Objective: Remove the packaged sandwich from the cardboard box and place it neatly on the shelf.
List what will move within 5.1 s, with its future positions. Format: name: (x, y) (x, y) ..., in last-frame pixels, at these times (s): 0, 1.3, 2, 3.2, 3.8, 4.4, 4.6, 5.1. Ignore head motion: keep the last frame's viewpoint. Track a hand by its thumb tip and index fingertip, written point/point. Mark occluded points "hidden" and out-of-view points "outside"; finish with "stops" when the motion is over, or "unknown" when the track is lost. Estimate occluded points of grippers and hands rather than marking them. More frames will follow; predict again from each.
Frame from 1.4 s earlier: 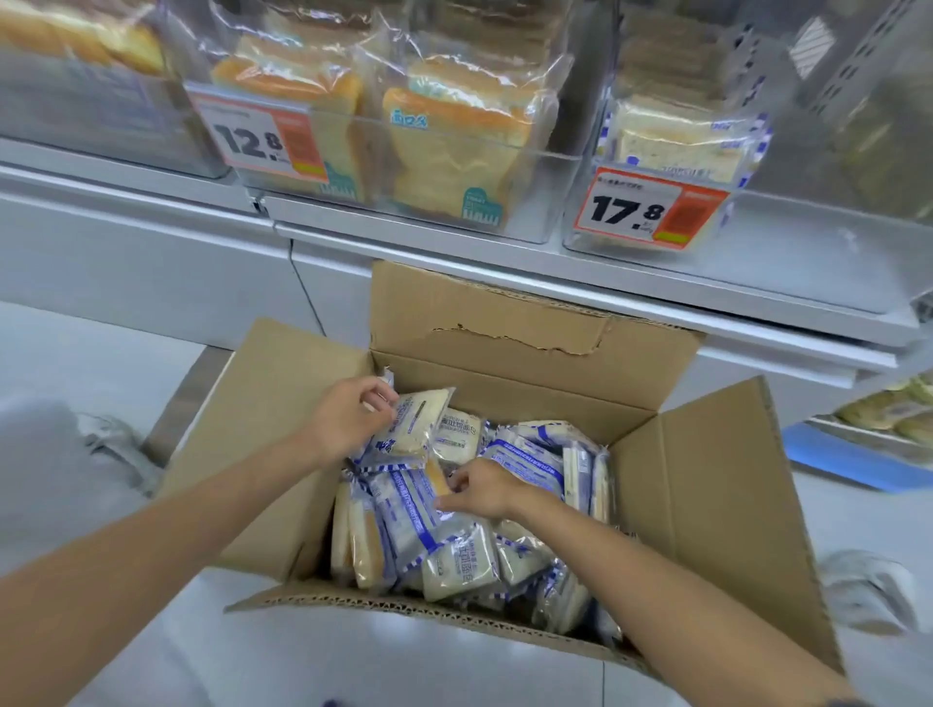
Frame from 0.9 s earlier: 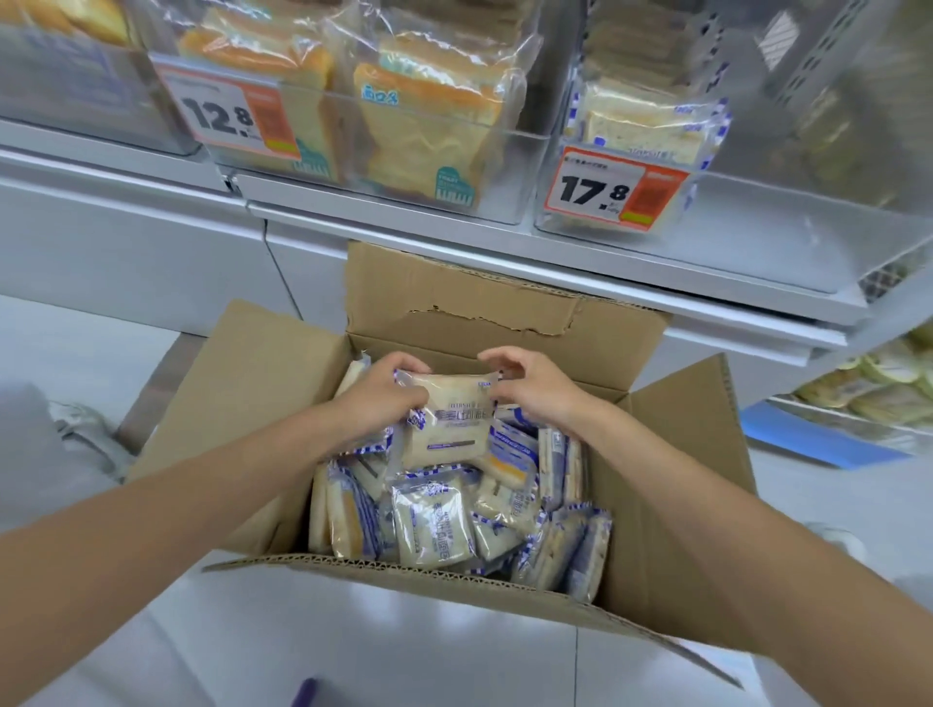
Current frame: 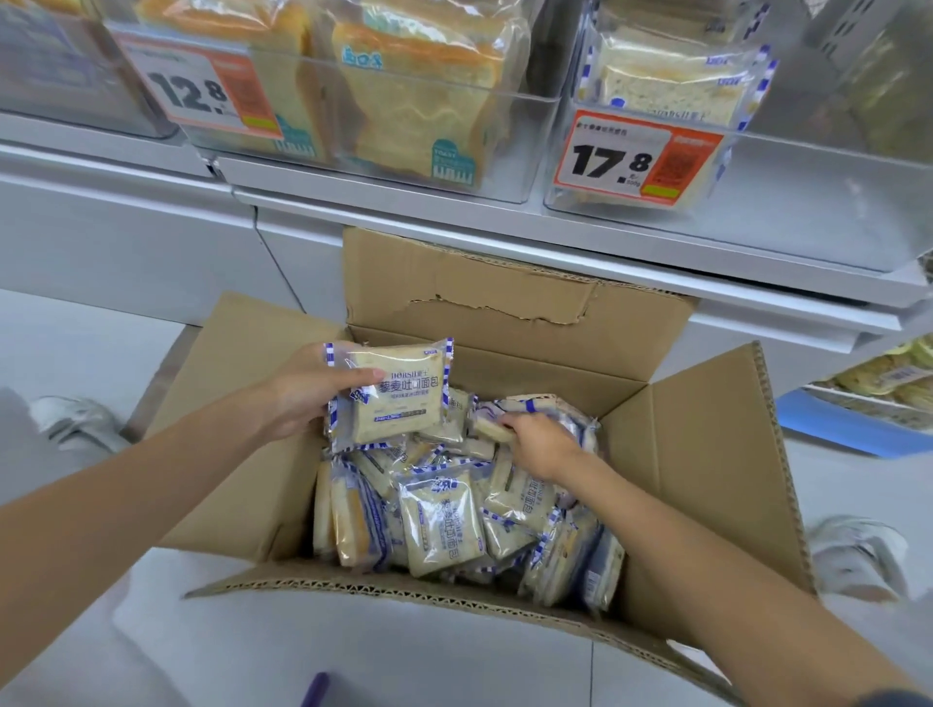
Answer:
sandwich pack with blue-checked wrapper: (394, 394) (722, 66) (700, 118) (675, 141) stops
sandwich pack with blue-checked wrapper: (496, 427) outside (869, 86) (773, 31) (770, 27) (803, 14) stops
left hand: (383, 380)/(383, 368) (713, 71)/(739, 15) (764, 150)/(726, 63) (763, 31)/outside (757, 35)/outside (651, 5)/outside (638, 35)/outside (467, 321)/(469, 321)
right hand: (516, 444)/(496, 427) outside (887, 107)/(905, 67) (771, 30)/outside (763, 35)/outside (699, 77)/(718, 36) (692, 73)/(714, 32) (553, 370)/(544, 358)

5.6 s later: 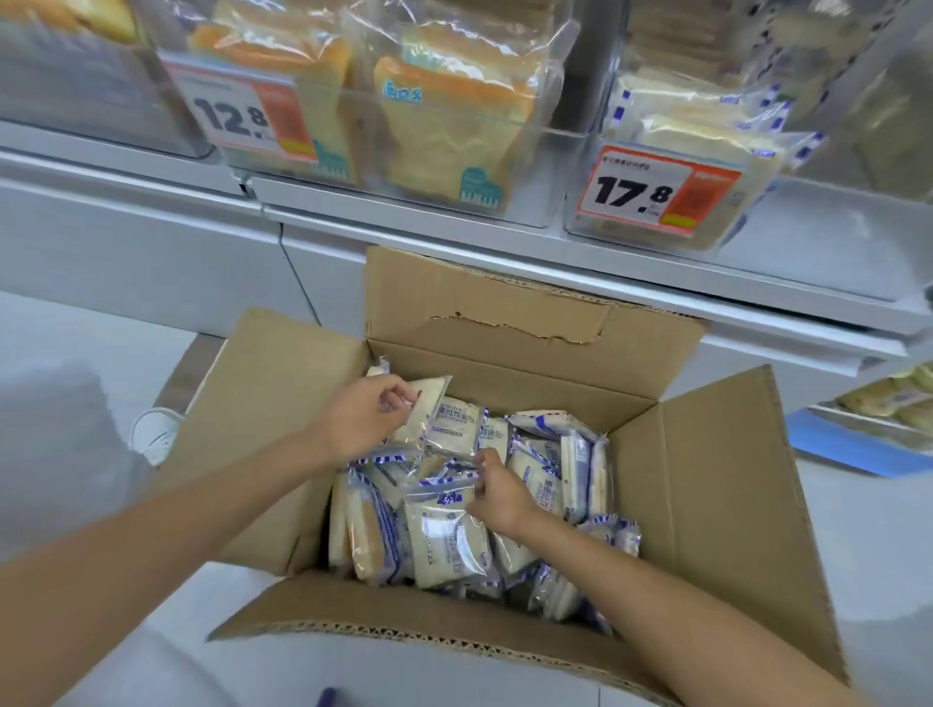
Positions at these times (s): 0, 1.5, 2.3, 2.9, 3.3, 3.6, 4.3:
sandwich pack with blue-checked wrapper: (448, 536) (420, 408) (409, 404) (412, 368) (510, 279) (734, 123) (853, 42)
sandwich pack with blue-checked wrapper: (535, 481) (497, 485) (490, 492) (490, 427) (546, 329) (695, 198) (821, 87)
left hand: (405, 411)/(415, 410) (396, 417)/(396, 393) (388, 410)/(388, 392) (392, 370)/(395, 349) (538, 305)/(519, 261) (655, 153)/(606, 139) (736, 91)/(699, 78)
right hand: (469, 509)/(471, 466) (487, 492)/(498, 455) (486, 494)/(493, 470) (498, 414)/(506, 324) (557, 323)/(593, 229) (700, 186)/(754, 141) (790, 93)/(846, 73)

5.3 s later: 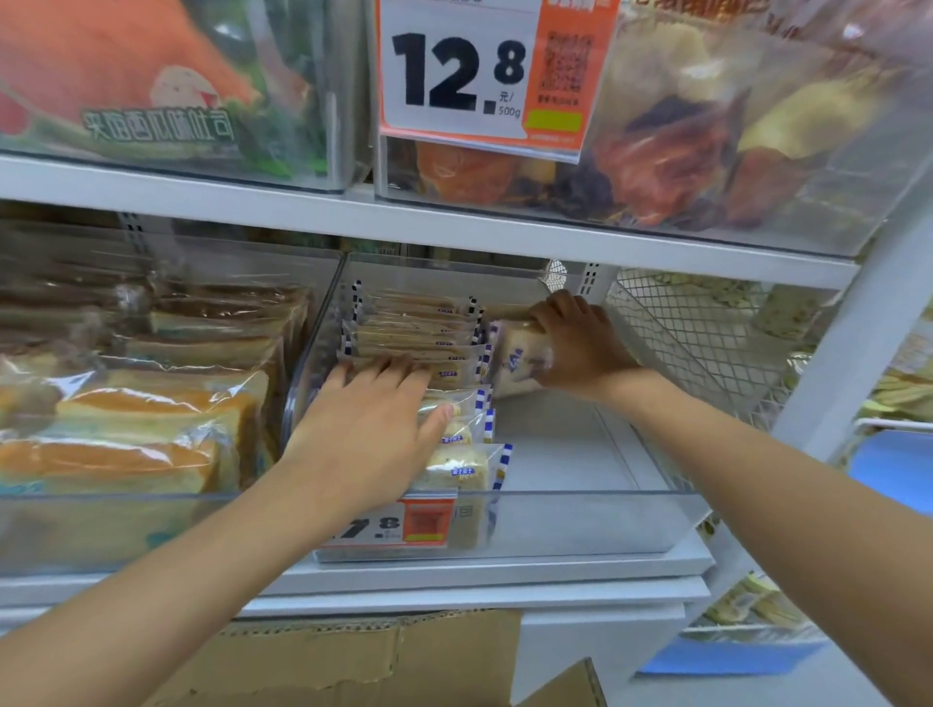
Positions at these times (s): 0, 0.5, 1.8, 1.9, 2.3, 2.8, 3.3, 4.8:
left hand: (449, 401)/(434, 372) (450, 401)/(437, 367) (449, 400)/(434, 369) (448, 400)/(432, 366) (399, 489)/(392, 493) outside outside outside
right hand: (528, 373)/(530, 317) (497, 380)/(532, 296) (491, 372)/(504, 290) (496, 367)/(509, 287) (480, 498)/(483, 471) outside outside outside

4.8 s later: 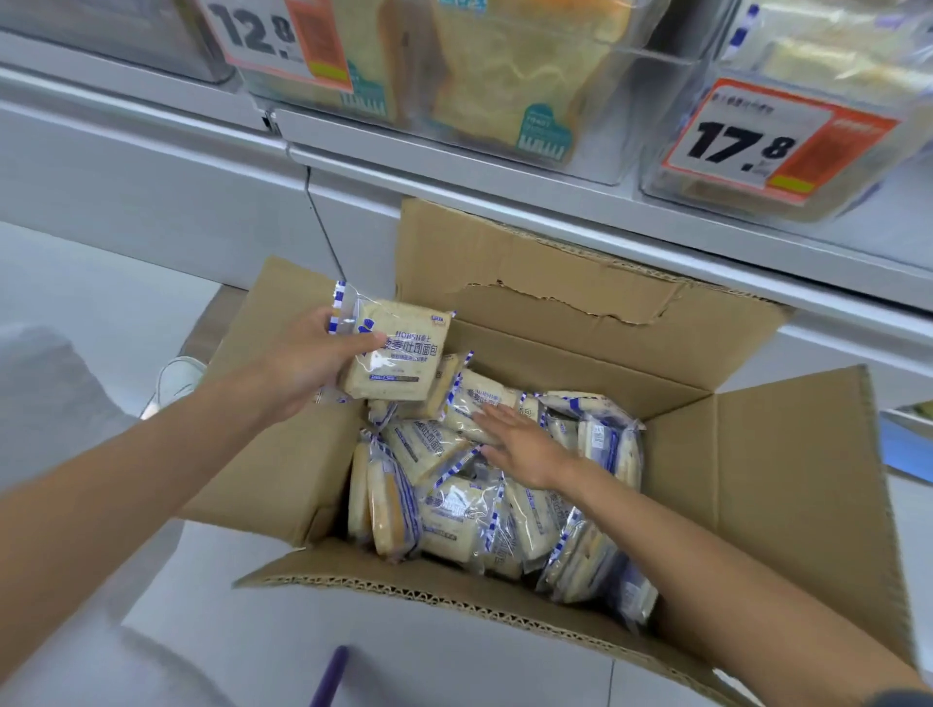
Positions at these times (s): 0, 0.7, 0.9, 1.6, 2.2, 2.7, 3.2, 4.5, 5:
sandwich pack with blue-checked wrapper: (395, 350) (448, 371) (521, 344) outside outside outside outside stops
sandwich pack with blue-checked wrapper: (480, 407) (539, 404) (571, 394) outside outside outside outside stops
sandwich pack with blue-checked wrapper: hidden (500, 413) (500, 413) (500, 413) (500, 413) (500, 413) (500, 413) (485, 433) (463, 416)
left hand: (384, 338)/(379, 331) (447, 353)/(443, 339) (557, 365)/(542, 335) outside outside outside outside (419, 372)/(427, 367) (468, 418)/(457, 408)
right hand: (483, 452)/(476, 414) (546, 405)/(545, 356) (570, 376)/(566, 300) outside (901, 94)/outside (910, 124)/outside (923, 69)/outside (520, 422)/(521, 435) (589, 513)/(574, 448)

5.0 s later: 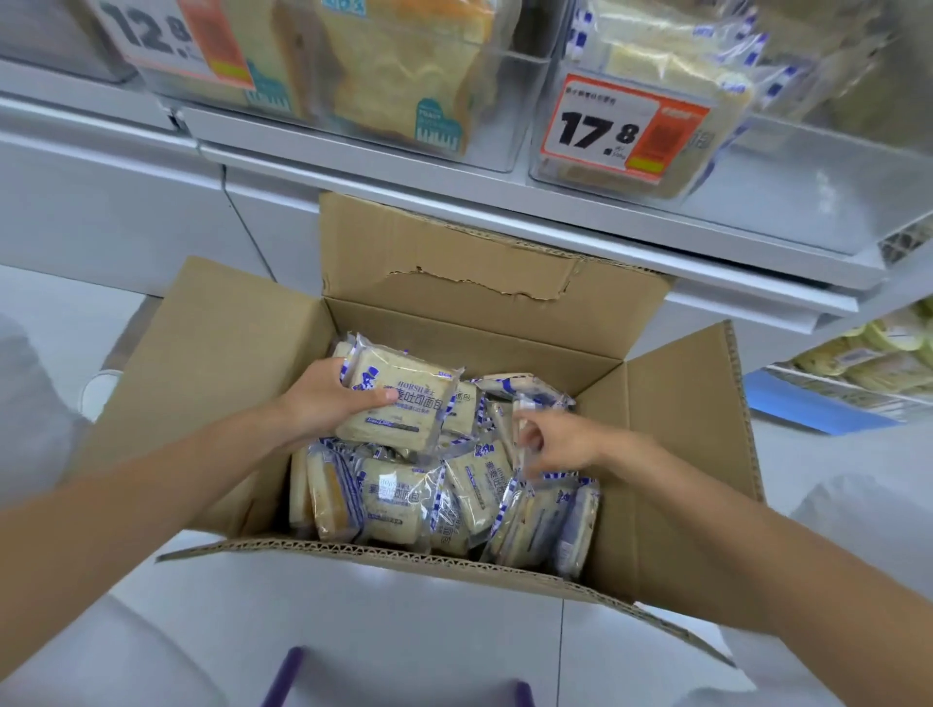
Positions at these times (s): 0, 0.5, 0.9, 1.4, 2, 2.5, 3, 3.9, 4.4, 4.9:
sandwich pack with blue-checked wrapper: (397, 401) (405, 388) (417, 379) (402, 378) (732, 52) (818, 53) (835, 35) stops
sandwich pack with blue-checked wrapper: (510, 433) (491, 421) (477, 416) (465, 360) (759, 114) (783, 112) (774, 111) (795, 119) stops
left hand: (398, 399)/(389, 392) (422, 371)/(406, 362) (445, 416)/(438, 385) (408, 315)/(429, 338) (690, 196)/(694, 3) (713, 50)/(688, 19) (728, 38)/(697, 17) (534, 284)/(522, 282) (370, 363)/(364, 364) (378, 388)/(376, 387)
right hand: (521, 480)/(507, 424) (471, 378)/(495, 386) (463, 354)/(458, 344) (492, 352)/(486, 322) (775, 139)/(794, 67) (776, 123)/(799, 34) (761, 123)/outside (603, 302)/(595, 273) (450, 408)/(451, 382) (457, 435)/(450, 400)

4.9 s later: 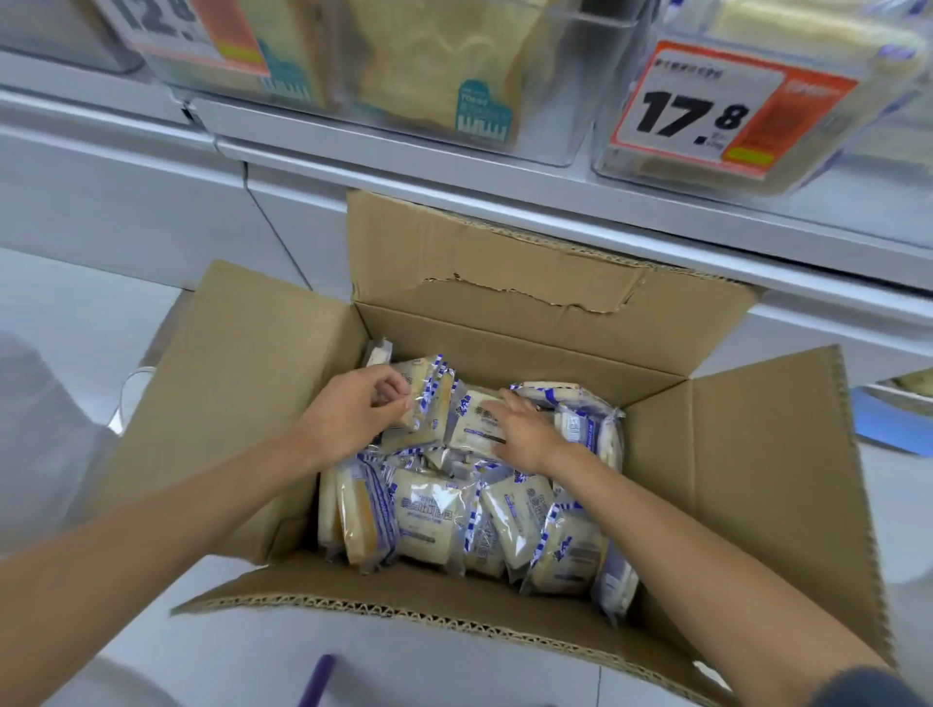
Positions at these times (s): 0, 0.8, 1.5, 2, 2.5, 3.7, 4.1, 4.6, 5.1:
sandwich pack with blue-checked wrapper: (478, 421) (408, 384) (391, 388) (476, 331) outside outside outside outside hidden
sandwich pack with blue-checked wrapper: (430, 516) (430, 516) (454, 498) (520, 369) outside (894, 134) (924, 144) stops
sandwich pack with blue-checked wrapper: hidden hidden hidden (498, 456) (498, 456) (498, 456) (498, 456) (486, 448) (449, 461)
left hand: (410, 403)/(408, 402) (397, 388)/(389, 386) (376, 405)/(375, 378) (514, 383)/(508, 343) outside (902, 12)/outside (708, 199)/(683, 202) (396, 409)/(403, 414) (472, 463)/(459, 426)
right hand: (495, 447)/(487, 407) (486, 425)/(496, 376) (483, 480)/(459, 470) (544, 363)/(543, 302) outside (911, 101)/outside (810, 150)/(825, 136) (530, 457)/(513, 446) (465, 438)/(457, 420)

